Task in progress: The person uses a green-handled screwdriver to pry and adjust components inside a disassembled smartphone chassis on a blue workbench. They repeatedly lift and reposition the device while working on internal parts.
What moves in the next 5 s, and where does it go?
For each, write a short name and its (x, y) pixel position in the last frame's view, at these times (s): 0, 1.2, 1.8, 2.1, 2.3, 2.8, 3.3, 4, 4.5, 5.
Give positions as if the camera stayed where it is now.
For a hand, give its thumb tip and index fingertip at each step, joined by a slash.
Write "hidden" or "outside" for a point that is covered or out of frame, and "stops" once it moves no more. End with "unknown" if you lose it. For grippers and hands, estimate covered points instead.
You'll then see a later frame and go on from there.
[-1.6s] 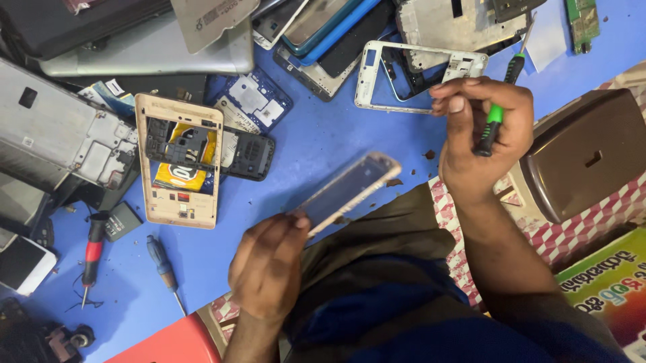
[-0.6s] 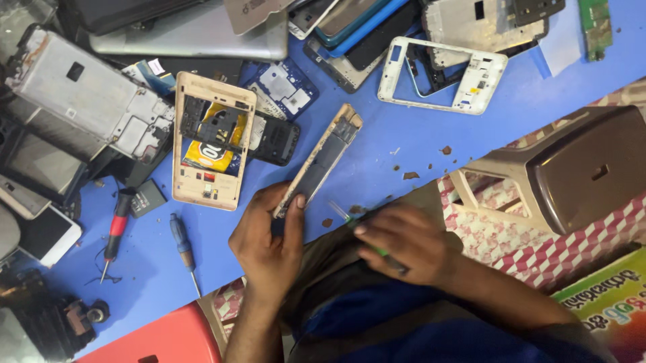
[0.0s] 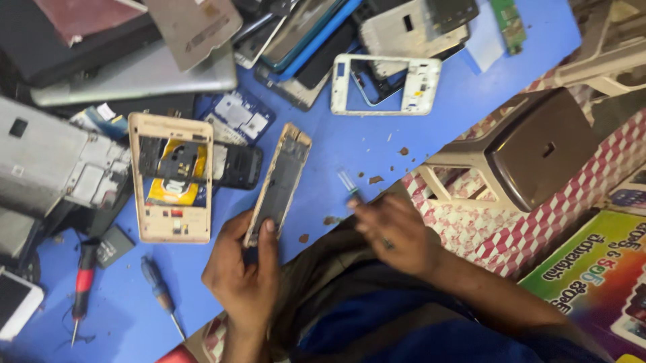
gold-edged smartphone chassis: (278, 187) (280, 185) (277, 189) (278, 188) (277, 190) (275, 187) (273, 188) (272, 198) stops
green and black screwdriver: (365, 210) (408, 171) (458, 179) (363, 201) (441, 189) (433, 197) (428, 172) (461, 170) (431, 168) (492, 161)
left hand: (265, 221)/(253, 214) (267, 214)/(255, 203) (262, 218)/(254, 205) (264, 218)/(255, 206) (264, 218)/(254, 207) (264, 214)/(250, 204) (261, 216)/(248, 206) (259, 226)/(250, 212) (256, 225)/(249, 211) (255, 225)/(235, 198)
right hand: (367, 223)/(359, 202) (399, 180)/(399, 155) (444, 166)/(437, 161) (373, 214)/(367, 192) (431, 182)/(435, 159) (422, 192)/(414, 197) (411, 184)/(421, 156) (447, 162)/(448, 150) (424, 170)/(426, 170) (482, 162)/(487, 148)

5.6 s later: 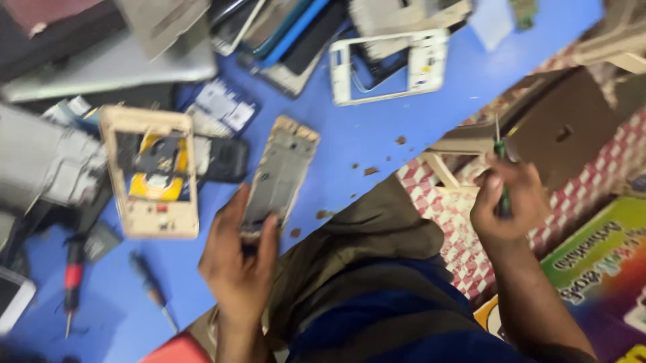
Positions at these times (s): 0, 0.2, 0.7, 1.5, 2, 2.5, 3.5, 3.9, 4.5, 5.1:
gold-edged smartphone chassis: (279, 179) (275, 177) (287, 177) (299, 173) (298, 174) (291, 174) (295, 172) (312, 175) (308, 177) (309, 182)
green and black screwdriver: (502, 169) (386, 228) (450, 195) (373, 126) (380, 118) (394, 125) (384, 132) (376, 129) (382, 132) (382, 141)
left hand: (268, 215)/(241, 190) (265, 213)/(239, 186) (269, 213)/(249, 185) (292, 209)/(274, 196) (321, 202)/(294, 171) (317, 189)/(301, 171) (325, 178)/(314, 174) (319, 177)/(311, 178) (310, 175)/(300, 177) (312, 184)/(304, 187)
right hand: (493, 175)/(488, 161) (387, 234)/(387, 215) (446, 201)/(449, 188) (358, 135)/(379, 86) (368, 126)/(420, 77) (390, 134)/(434, 71) (382, 141)/(420, 79) (370, 139)/(398, 75) (381, 139)/(396, 76) (392, 134)/(393, 81)

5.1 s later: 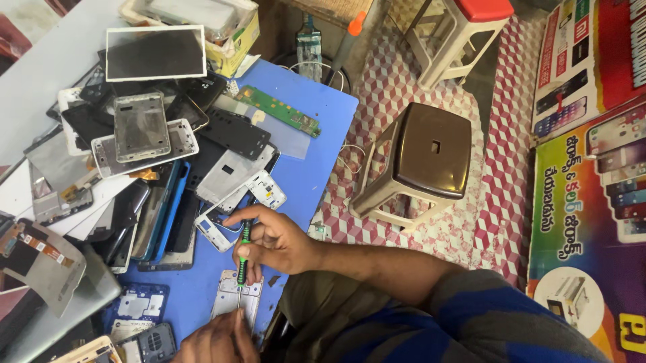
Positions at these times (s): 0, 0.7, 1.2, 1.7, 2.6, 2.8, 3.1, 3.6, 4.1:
gold-edged smartphone chassis: (235, 310) (231, 312) (225, 309) (206, 316) stops
green and black screwdriver: (244, 257) (246, 237) (241, 230) (245, 223) (238, 246) (239, 246) (239, 251) (236, 257) (237, 257)
left hand: (238, 310)/(233, 316) (216, 332)/(220, 337) (212, 323)/(211, 329) (198, 334)/(189, 333) (221, 317)/(206, 316) (222, 318)/(207, 316) (219, 318)/(209, 318) stops
right hand: (245, 250)/(228, 222) (247, 219)/(236, 196) (241, 210)/(233, 184) (240, 207)/(237, 180) (241, 246)/(230, 208) (241, 247)/(231, 210) (241, 250)/(231, 217) (240, 258)/(226, 223) (241, 256)/(227, 221)

